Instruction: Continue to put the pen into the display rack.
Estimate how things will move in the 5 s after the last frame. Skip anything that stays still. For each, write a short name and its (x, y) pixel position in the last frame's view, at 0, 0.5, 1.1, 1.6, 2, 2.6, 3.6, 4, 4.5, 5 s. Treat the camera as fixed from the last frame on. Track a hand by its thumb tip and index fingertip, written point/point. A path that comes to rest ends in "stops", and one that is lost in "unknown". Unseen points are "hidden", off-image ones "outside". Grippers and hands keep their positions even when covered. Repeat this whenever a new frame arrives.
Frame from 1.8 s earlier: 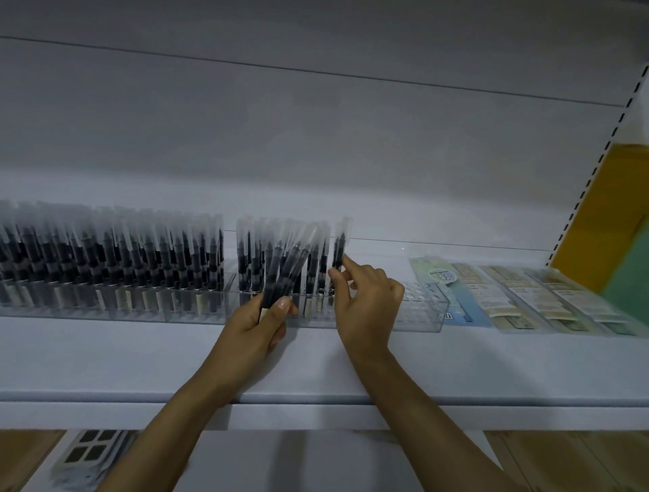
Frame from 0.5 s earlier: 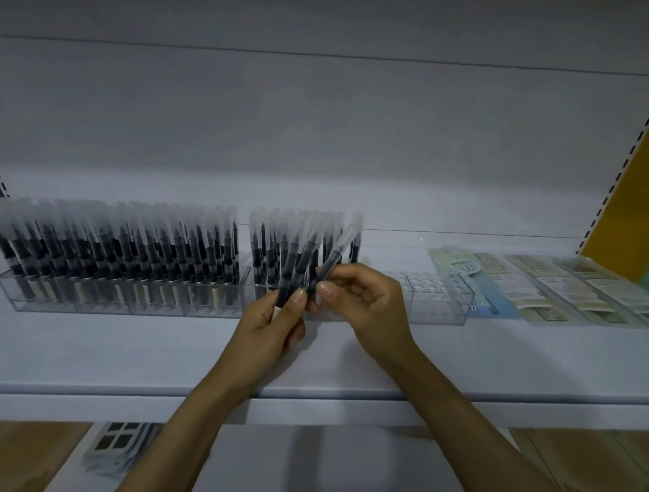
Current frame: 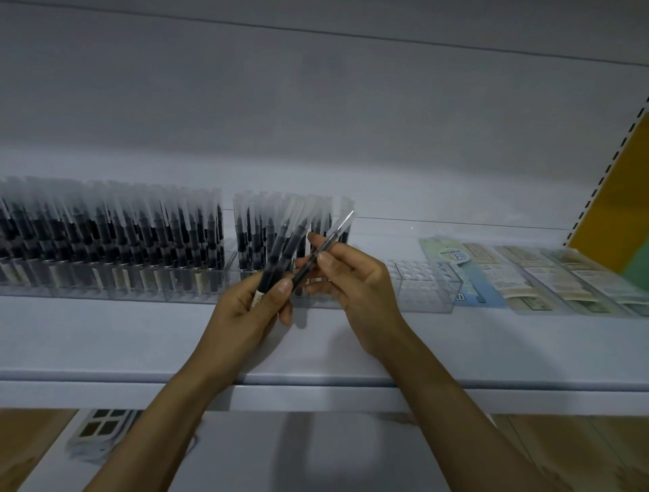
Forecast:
bunch of black pens: (282, 254) (275, 245) (274, 245) (277, 247) (283, 247) (302, 264) hidden hidden hidden hidden
black pen with clear cap: (319, 253) (351, 243) (360, 227) (329, 245) (329, 249) hidden hidden hidden hidden hidden
black pen with clear cap: hidden hidden hidden hidden hidden (328, 261) (360, 219) (341, 247) hidden hidden
black pen with clear cap: hidden hidden hidden hidden hidden hidden (294, 254) (294, 253) (301, 257) (389, 215)
left hand: (286, 276)/(291, 304) (277, 270)/(297, 288) (274, 269)/(297, 284) (276, 271)/(298, 284) (272, 268)/(299, 288) (297, 287)/(314, 297) (287, 278)/(308, 270) (287, 279)/(309, 273) (290, 280)/(312, 269) (305, 293)/(312, 273)
right hand: (317, 256)/(309, 238) (353, 235)/(358, 230) (357, 231)/(365, 228) (322, 249)/(331, 243) (318, 250)/(332, 243) (313, 272)/(308, 277) (357, 218)/(367, 209) (334, 251)/(346, 244) (297, 266)/(308, 252) (394, 205)/(391, 204)

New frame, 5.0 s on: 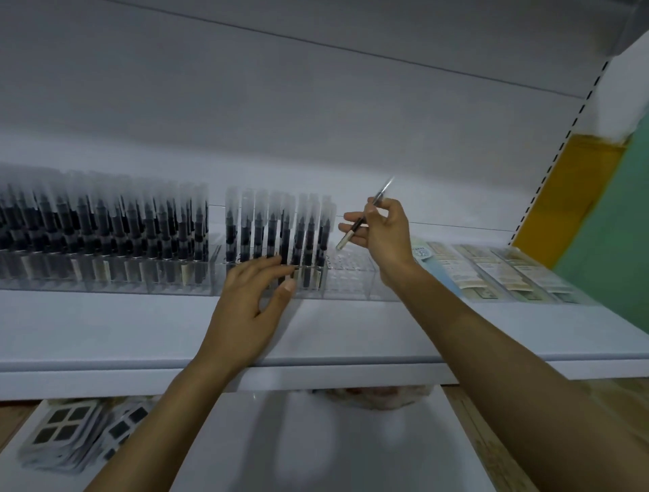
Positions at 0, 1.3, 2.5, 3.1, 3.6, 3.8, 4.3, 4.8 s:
bunch of black pens: hidden hidden outside outside outside outside (335, 385) (378, 279)
left hand: (293, 282)/(296, 265) outside/(172, 478) outside outside outside outside (370, 447)/(352, 448) (404, 313)/(397, 337)
right hand: (370, 204)/(368, 204) outside outside outside outside outside (311, 374)/(293, 399) (390, 264)/(372, 267)

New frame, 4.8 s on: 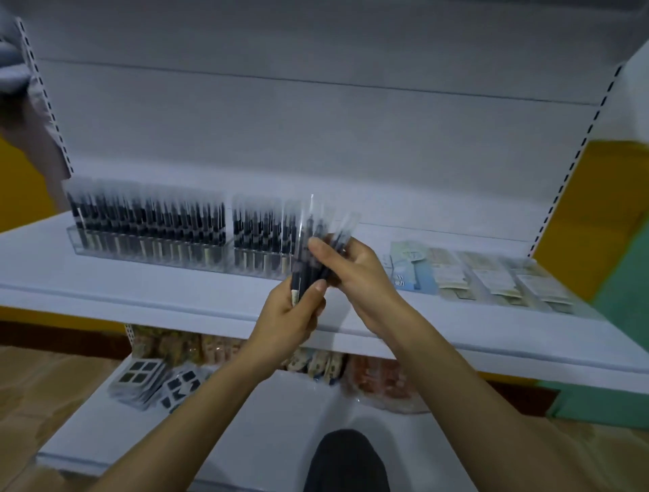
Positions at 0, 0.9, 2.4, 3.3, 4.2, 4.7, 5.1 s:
bunch of black pens: (314, 256) (285, 234) (277, 229) (290, 231) (283, 234) (283, 231) (279, 231)
black pen with clear cap: hidden (346, 209) (317, 224) stops
black pen with clear cap: hidden hidden (286, 225) (339, 209) (329, 226) (320, 222) (320, 222)
left hand: (322, 278)/(321, 298) (289, 251)/(294, 255) (282, 244)/(288, 262) (284, 246)/(286, 268) (281, 247)/(290, 260) (281, 246)/(293, 257) (282, 246)/(296, 257)
right hand: (309, 241)/(306, 246) (346, 207)/(344, 200) (299, 233)/(306, 231) (348, 214)/(350, 203) (330, 238)/(337, 231) (343, 218)/(352, 204) (325, 218)/(321, 212)

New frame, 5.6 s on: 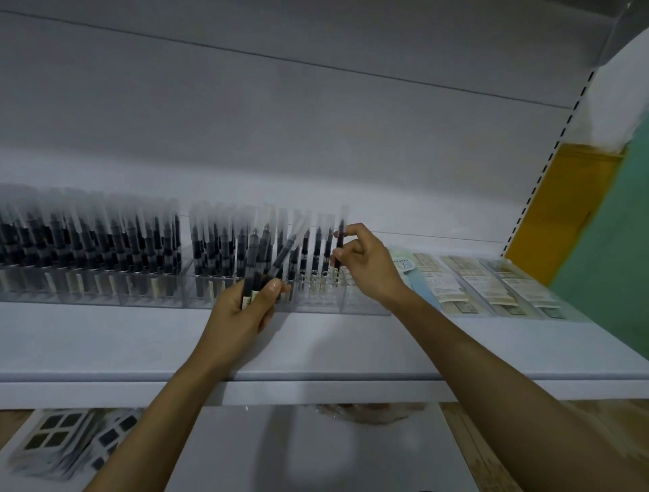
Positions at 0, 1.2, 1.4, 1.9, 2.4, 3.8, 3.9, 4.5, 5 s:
black pen with clear cap: hidden (296, 260) (339, 223) (312, 226) (314, 252) hidden hidden hidden hidden
black pen with clear cap: hidden hidden hidden hidden hidden (265, 257) (264, 257) (271, 258) (281, 277)
left hand: (272, 279)/(286, 287) (277, 278)/(283, 311) (271, 278)/(286, 290) (258, 271)/(282, 291) (257, 271)/(281, 292) (261, 275)/(283, 286) (263, 275)/(283, 287) (265, 276)/(289, 292) (287, 292)/(285, 314)
right hand: (336, 249)/(338, 239) (293, 261)/(293, 264) (347, 214)/(350, 205) (312, 216)/(320, 206) (303, 247)/(312, 238) (320, 239)/(328, 217) (316, 243)/(325, 224) (323, 245)/(333, 239) (287, 267)/(287, 266)

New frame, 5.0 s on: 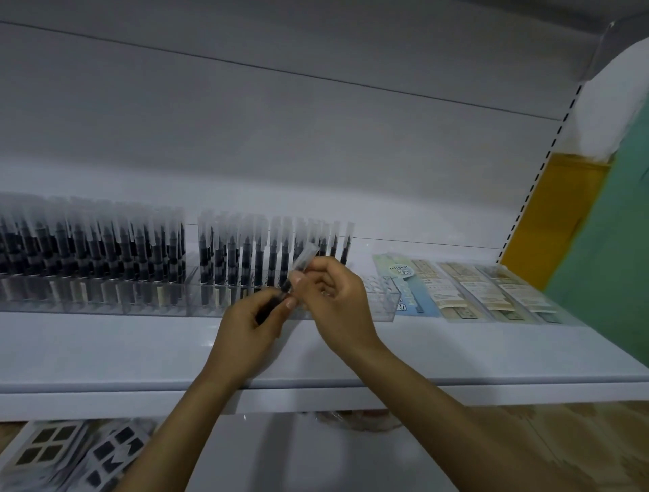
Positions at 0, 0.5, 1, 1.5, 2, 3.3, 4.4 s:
black pen with clear cap: (287, 284) (365, 247) (346, 242) (335, 263) hidden hidden hidden
left hand: (292, 298)/(291, 320) (305, 318)/(300, 294) (310, 318)/(298, 292) (306, 316)/(298, 290) (195, 426)/(184, 375) outside outside
right hand: (293, 274)/(294, 272) (378, 234)/(397, 205) (351, 227)/(362, 194) (350, 252)/(336, 220) (257, 397)/(250, 370) outside outside

